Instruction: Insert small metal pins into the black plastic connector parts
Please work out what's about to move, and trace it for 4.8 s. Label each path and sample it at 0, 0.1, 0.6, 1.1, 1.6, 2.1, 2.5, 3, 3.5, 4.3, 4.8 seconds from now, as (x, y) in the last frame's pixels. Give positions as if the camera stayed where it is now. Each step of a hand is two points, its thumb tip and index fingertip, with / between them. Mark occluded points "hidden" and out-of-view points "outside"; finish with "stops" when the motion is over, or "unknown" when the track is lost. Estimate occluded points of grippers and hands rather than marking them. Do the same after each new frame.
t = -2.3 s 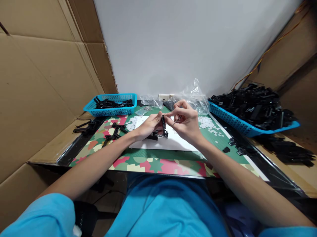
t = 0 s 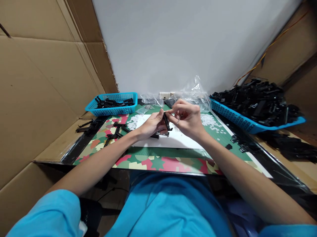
black plastic connector part: (167, 122) (167, 123) (167, 124) (166, 119) (170, 115) (166, 118) (165, 123) stops
left hand: (166, 109)/(170, 121) (167, 109)/(170, 121) (167, 110)/(169, 122) (162, 105)/(163, 116) (165, 110)/(166, 116) (164, 120)/(165, 118) (162, 124)/(163, 124) (160, 125)/(161, 125) (161, 125)/(161, 126) (162, 124)/(161, 126) (164, 123)/(162, 125)
right hand: (165, 115)/(171, 118) (165, 115)/(172, 119) (164, 116)/(170, 121) (168, 112)/(166, 105) (169, 115)/(169, 116) (170, 115)/(167, 113) (164, 113)/(162, 114) (161, 110)/(165, 114) (161, 112)/(164, 117) (161, 114)/(165, 120) (166, 110)/(167, 117)

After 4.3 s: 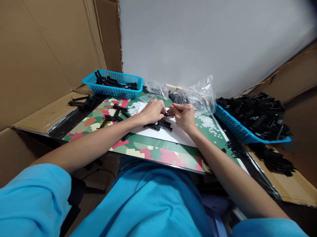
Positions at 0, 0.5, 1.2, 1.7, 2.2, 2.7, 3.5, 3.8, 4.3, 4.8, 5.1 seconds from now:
black plastic connector part: (166, 115) (168, 114) (155, 91) (152, 89) (152, 92) (152, 92) (153, 97) (157, 105) stops
left hand: (164, 116)/(163, 118) (168, 115)/(164, 117) (155, 93)/(156, 91) (151, 90)/(153, 87) (150, 93)/(153, 90) (150, 93)/(153, 90) (153, 98)/(156, 96) (157, 107)/(159, 105) (159, 109)/(159, 107) stops
right hand: (168, 105)/(169, 113) (175, 102)/(173, 109) (165, 107)/(166, 109) (151, 110)/(151, 109) (150, 109)/(150, 110) (147, 110)/(149, 110) (159, 100)/(161, 102) (163, 101)/(164, 103) (162, 104)/(162, 106) stops

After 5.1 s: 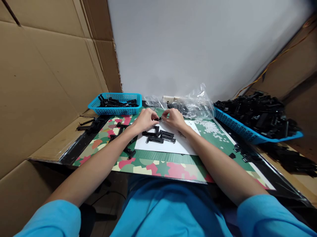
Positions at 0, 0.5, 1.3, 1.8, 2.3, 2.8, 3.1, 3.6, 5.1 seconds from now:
black plastic connector part: (158, 118) (158, 119) (158, 119) (158, 119) (157, 118) (158, 119) (158, 119) (159, 112) hidden
left hand: (159, 122)/(160, 120) (159, 123)/(160, 121) (158, 122)/(160, 119) (158, 122)/(160, 120) (158, 121)/(158, 122) (158, 121)/(157, 121) (159, 121)/(158, 121) (158, 115)/(159, 112) (163, 123)/(164, 124)
right hand: (164, 117)/(163, 118) (164, 118)/(163, 118) (167, 112)/(166, 116) (164, 108)/(165, 113) (164, 109)/(164, 113) (163, 110)/(163, 114) (163, 111)/(163, 114) (166, 107)/(162, 109) (297, 138)/(308, 140)

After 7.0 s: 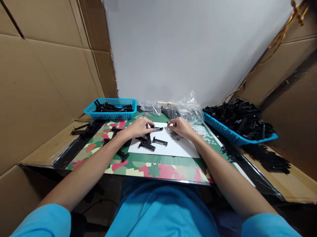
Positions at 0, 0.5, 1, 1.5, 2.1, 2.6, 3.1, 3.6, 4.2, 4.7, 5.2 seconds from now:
black plastic connector part: (157, 128) (156, 128) (156, 127) (157, 128) (158, 129) (158, 129) (159, 129) (159, 116) (160, 114) stops
left hand: (153, 129)/(155, 127) (152, 130)/(154, 127) (152, 128)/(154, 127) (153, 128)/(155, 127) (157, 131)/(158, 131) (157, 131)/(159, 131) (158, 132)/(158, 131) (158, 123)/(157, 122) (156, 120)/(158, 120) (157, 120)/(159, 121) (158, 121)/(159, 121)
right hand: (168, 127)/(169, 127) (166, 128)/(167, 128) (167, 127)/(168, 128) (166, 128)/(163, 126) (165, 127)/(164, 127) (165, 126)/(165, 126) (163, 125)/(163, 127) (160, 122)/(160, 121) (161, 120)/(161, 120) (161, 120)/(162, 120) (162, 120)/(164, 120)

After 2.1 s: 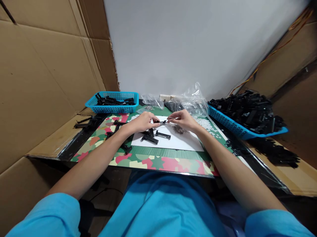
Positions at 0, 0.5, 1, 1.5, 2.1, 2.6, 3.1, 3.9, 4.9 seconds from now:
black plastic connector part: (161, 122) (161, 122) (162, 123) (162, 109) (163, 106) stops
left hand: (160, 124)/(161, 124) (160, 125)/(162, 125) (161, 126)/(161, 124) (162, 116)/(160, 115) (160, 112)/(161, 113) (160, 113)/(162, 114) (162, 114)/(163, 114) (161, 113)/(164, 113) (164, 113)/(164, 111)
right hand: (169, 120)/(167, 120) (168, 119)/(168, 120) (166, 118)/(166, 120) (164, 115)/(163, 114) (165, 113)/(164, 113) (165, 113)/(165, 113) (166, 113)/(167, 112) (167, 112)/(169, 113) (170, 109)/(171, 110)

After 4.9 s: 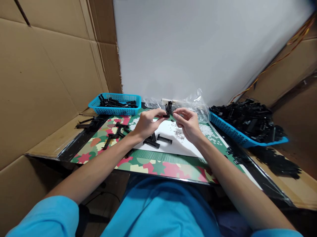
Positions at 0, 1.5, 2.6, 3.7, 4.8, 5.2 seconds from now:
black plastic connector part: (168, 109) (164, 127) stops
left hand: (167, 118)/(167, 115) (160, 129)/(159, 133) stops
right hand: (174, 114)/(175, 115) (163, 118)/(165, 122) (162, 119)/(165, 123) (166, 128)/(168, 132) (166, 130)/(166, 132) (169, 119)/(168, 123)

